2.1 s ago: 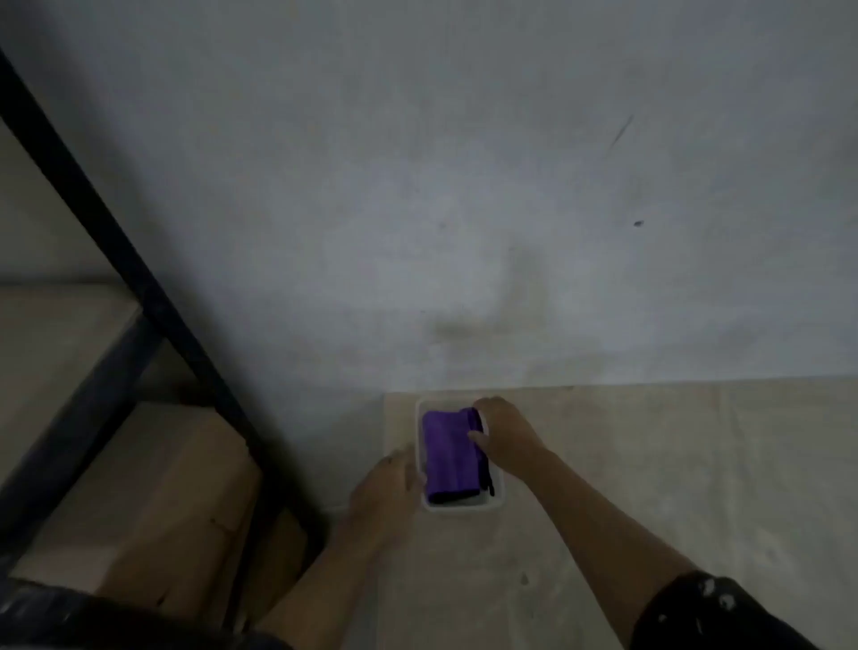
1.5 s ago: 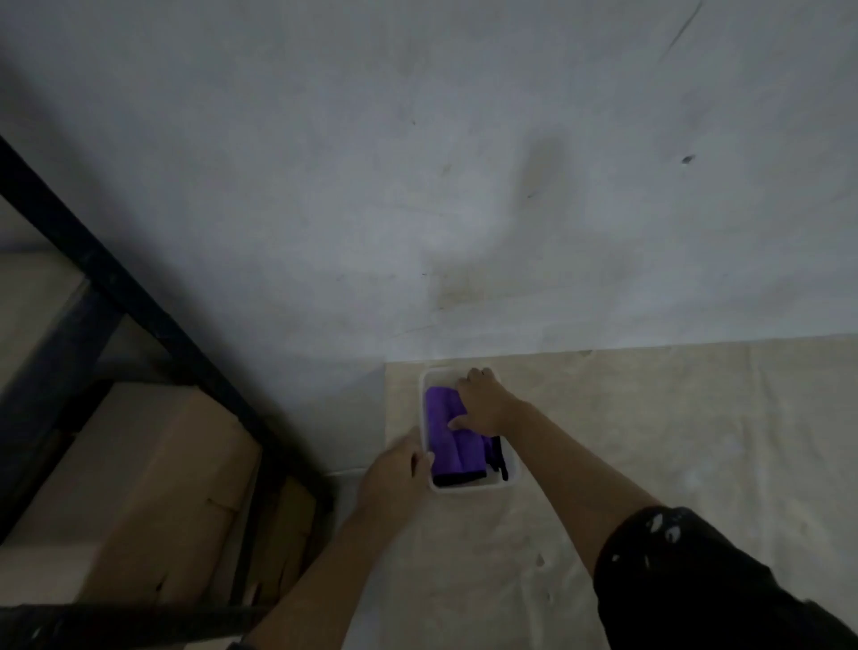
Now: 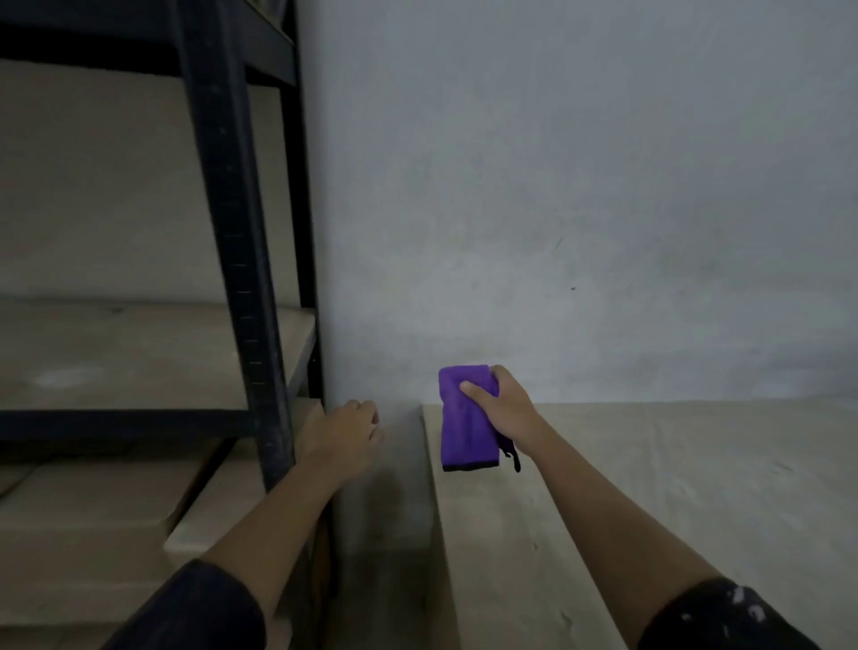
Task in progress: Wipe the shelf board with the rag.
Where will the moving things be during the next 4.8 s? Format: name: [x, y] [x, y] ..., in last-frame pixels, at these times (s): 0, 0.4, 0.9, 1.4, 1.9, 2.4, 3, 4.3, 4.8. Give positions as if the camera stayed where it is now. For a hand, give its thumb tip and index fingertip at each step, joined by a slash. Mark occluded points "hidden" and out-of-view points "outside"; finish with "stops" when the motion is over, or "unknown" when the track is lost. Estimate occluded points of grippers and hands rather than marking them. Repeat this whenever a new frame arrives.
purple rag: [468, 418] [382, 473] [66, 455] [85, 336] [188, 327] [248, 285] [241, 296] [209, 299] [218, 306]
left hand: [382, 419]/[374, 422] [261, 455]/[250, 459] outside outside [83, 325]/[90, 314] [100, 334]/[114, 335] stops
right hand: [462, 381]/[473, 381] [373, 408]/[397, 395] [92, 384]/[138, 367] [101, 296]/[136, 290] [190, 299]/[213, 296] [268, 298]/[283, 276] [259, 307]/[269, 297] [218, 311]/[233, 300] [230, 311]/[245, 306]

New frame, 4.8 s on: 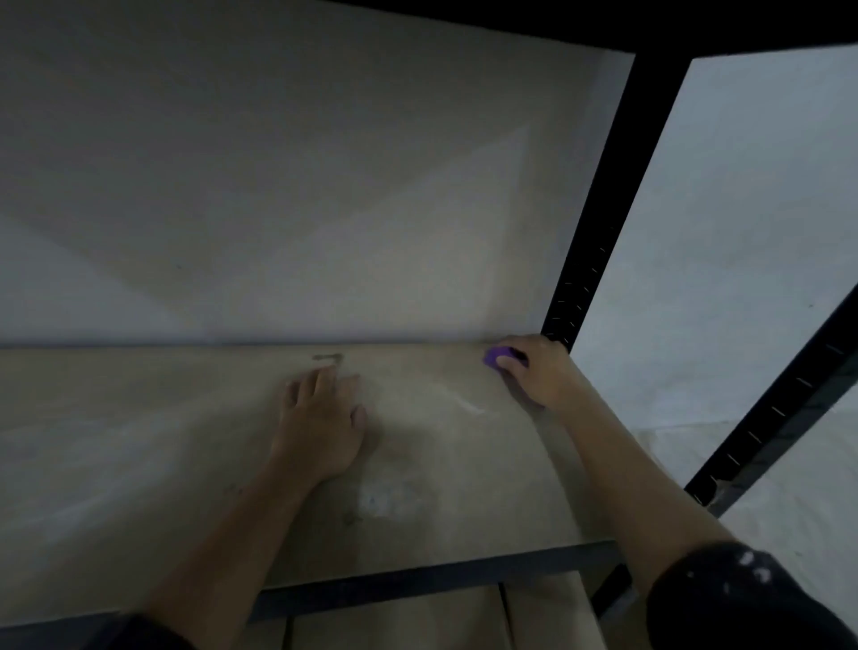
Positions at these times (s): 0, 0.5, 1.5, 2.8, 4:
purple rag: [501, 358] [509, 374] [559, 370] [450, 358] [369, 372]
left hand: [361, 409]/[350, 396] [364, 409]/[351, 392] [357, 404]/[347, 377] [325, 417]/[318, 380] [211, 441]/[216, 411]
right hand: [497, 359]/[499, 348] [504, 380]/[495, 367] [555, 366]/[563, 342] [447, 352]/[437, 333] [357, 382]/[358, 353]

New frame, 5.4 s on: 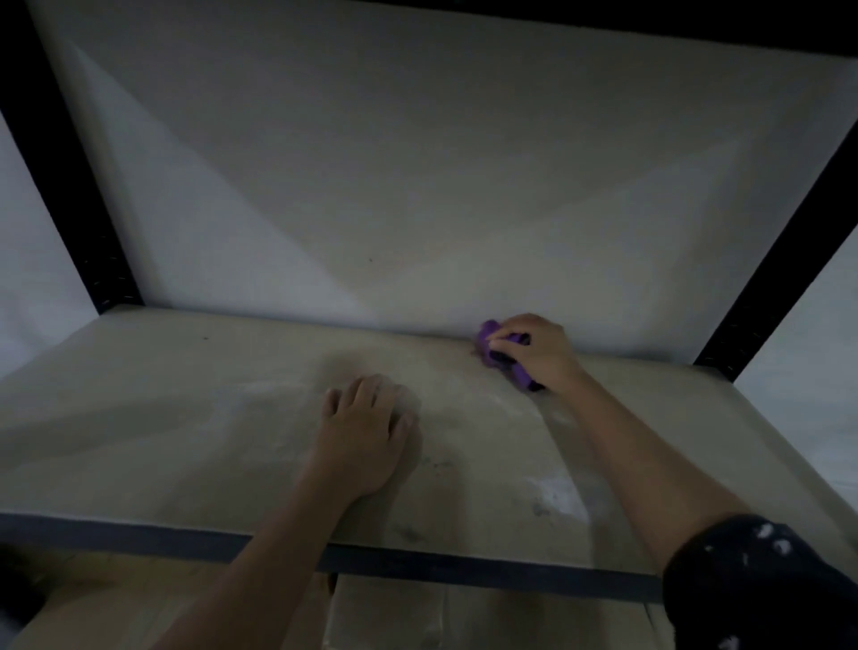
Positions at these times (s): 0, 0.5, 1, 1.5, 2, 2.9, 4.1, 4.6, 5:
purple rag: [505, 355] [518, 342] [545, 349] [599, 356] [640, 369] [729, 413] [785, 461] [785, 492] [801, 495]
left hand: [405, 416]/[391, 397] [405, 415]/[392, 395] [406, 413]/[395, 390] [476, 437]/[465, 394] [508, 448]/[489, 410] [496, 444]/[486, 414] [492, 440]/[488, 414] [494, 440]/[490, 413] [478, 455]/[476, 425]
right hand: [492, 348]/[493, 341] [503, 339]/[510, 318] [540, 353]/[545, 334] [594, 364]/[605, 348] [635, 375]/[645, 357] [739, 421]/[743, 404] [799, 463]/[782, 431] [808, 486]/[791, 463] [801, 483]/[799, 477]

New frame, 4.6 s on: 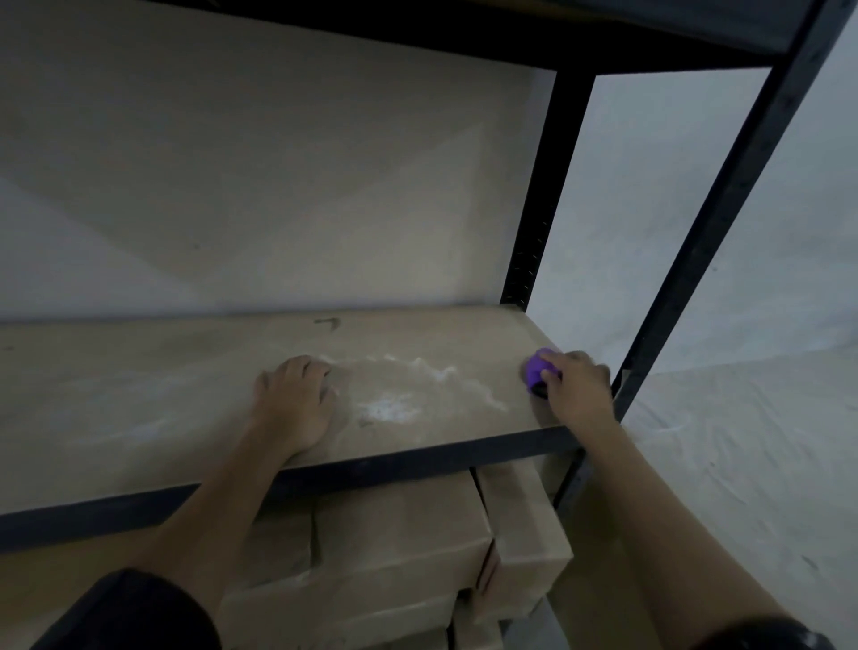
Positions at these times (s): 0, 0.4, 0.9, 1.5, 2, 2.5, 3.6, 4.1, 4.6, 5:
purple rag: [540, 373] [544, 370] [537, 373] [491, 380] [470, 386] [448, 393] [481, 369] [458, 342] [430, 354] [413, 396]
left hand: [331, 383]/[329, 364] [314, 395]/[315, 374] [296, 410]/[295, 391] [291, 412]/[292, 389] [289, 409]/[291, 390] [290, 410]/[291, 389] [294, 410]/[297, 386] stops
right hand: [549, 364]/[543, 353] [541, 361]/[544, 359] [541, 364]/[551, 365] [481, 392]/[485, 375] [462, 398]/[462, 386] [439, 404]/[437, 388] [467, 366]/[468, 348] [449, 342]/[447, 327] [422, 360]/[415, 341] [406, 405]/[397, 385]

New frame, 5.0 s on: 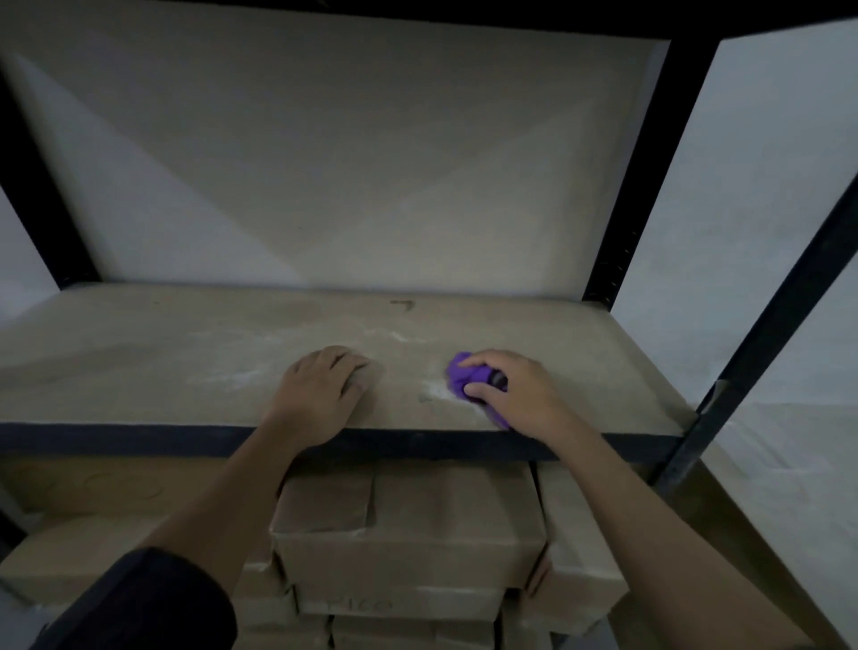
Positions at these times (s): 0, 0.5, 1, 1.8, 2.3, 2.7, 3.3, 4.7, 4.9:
purple rag: [476, 382] [479, 395] [476, 404] [486, 380] [486, 356] [495, 340] [428, 327] [453, 368] [426, 407]
left hand: [365, 375]/[368, 360] [361, 377]/[365, 361] [329, 388]/[328, 372] [329, 387]/[329, 366] stops
right hand: [468, 390]/[461, 369] [474, 403]/[474, 375] [470, 415]/[467, 388] [478, 389]/[487, 369] [479, 362]/[489, 347] [489, 346]/[500, 334] [422, 335]/[424, 320] [446, 380]/[450, 355] [416, 416]/[407, 389]

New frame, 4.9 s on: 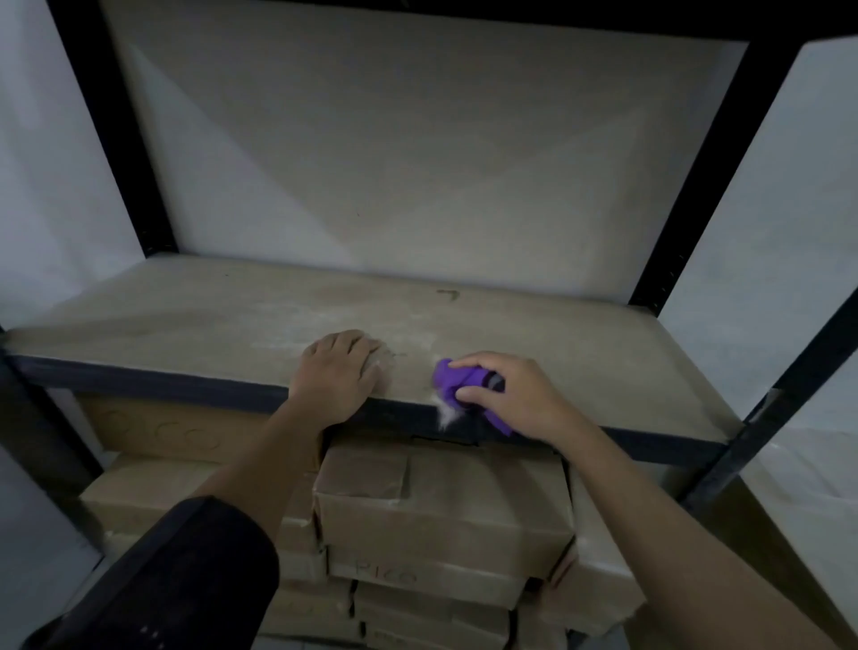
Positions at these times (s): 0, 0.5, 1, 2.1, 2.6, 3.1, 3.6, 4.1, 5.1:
purple rag: [468, 386] [460, 385] [473, 363] [482, 327] [480, 341] [503, 351] [491, 343] [486, 325] [506, 297]
left hand: [378, 362]/[375, 341] [383, 361]/[379, 343] [374, 362]/[373, 343] [328, 351]/[324, 325] [327, 349]/[325, 324] [327, 350]/[325, 326] [327, 351]/[325, 327] [327, 349]/[325, 325] [317, 332]/[319, 318]
right hand: [458, 393]/[451, 368] [453, 391]/[446, 365] [463, 368]/[461, 345] [472, 324]/[485, 314] [468, 344]/[481, 327] [492, 351]/[504, 337] [478, 342]/[488, 329] [476, 323]/[488, 316] [495, 294]/[510, 290]

